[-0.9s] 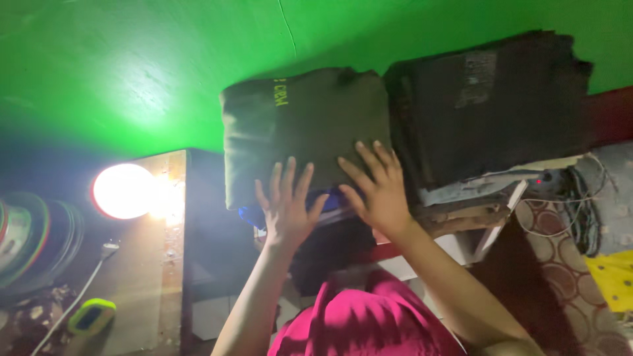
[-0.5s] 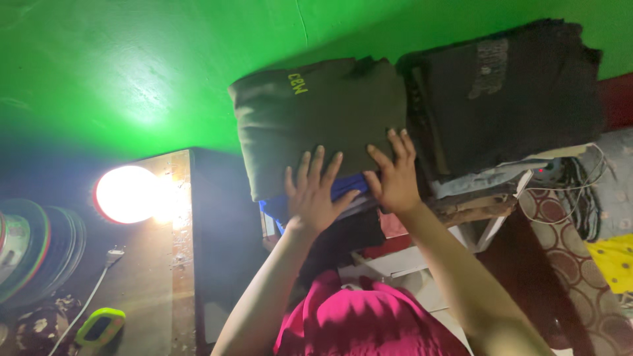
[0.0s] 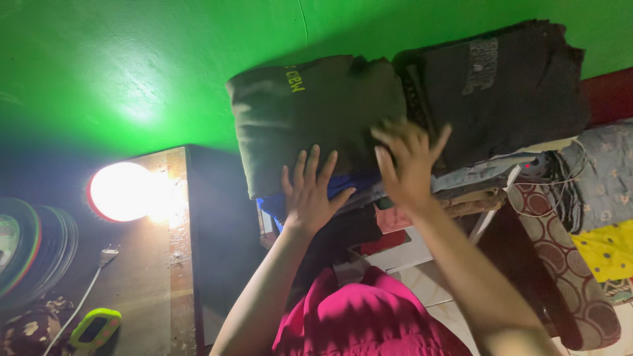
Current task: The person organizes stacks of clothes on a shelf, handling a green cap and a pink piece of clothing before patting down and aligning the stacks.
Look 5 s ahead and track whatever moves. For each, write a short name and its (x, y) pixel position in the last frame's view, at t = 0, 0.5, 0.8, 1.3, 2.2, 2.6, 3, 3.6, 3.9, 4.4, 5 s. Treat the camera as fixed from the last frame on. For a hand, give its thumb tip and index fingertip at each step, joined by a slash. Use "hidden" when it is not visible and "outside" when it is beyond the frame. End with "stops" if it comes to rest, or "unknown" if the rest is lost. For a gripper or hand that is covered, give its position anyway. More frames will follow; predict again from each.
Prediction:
left hand: (351, 191)/(332, 153) (355, 192)/(338, 155) (356, 190)/(337, 152) (332, 136)/(309, 102) (345, 219)/(339, 192) (333, 215)/(332, 192) (339, 221)/(332, 197) (346, 184)/(335, 155) (345, 184)/(332, 155) (368, 178)/(353, 155) (467, 192)/(463, 150)
right hand: (374, 152)/(375, 130) (341, 113)/(351, 83) (361, 97)/(377, 76) (345, 141)/(352, 107) (389, 181)/(404, 158) (380, 192)/(388, 178) (385, 192)/(390, 177) (372, 172)/(382, 148) (372, 170)/(383, 146) (451, 160)/(461, 144) (474, 155)/(489, 132)

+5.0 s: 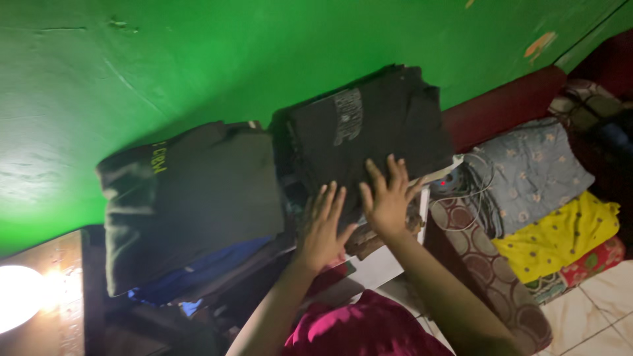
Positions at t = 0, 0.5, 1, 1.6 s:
left hand: (356, 226)/(343, 187) (366, 163)/(351, 144) (377, 148)/(357, 120) (384, 157)/(357, 119)
right hand: (363, 186)/(370, 163) (387, 143)/(388, 122) (396, 112)/(404, 85) (379, 105)/(389, 76)

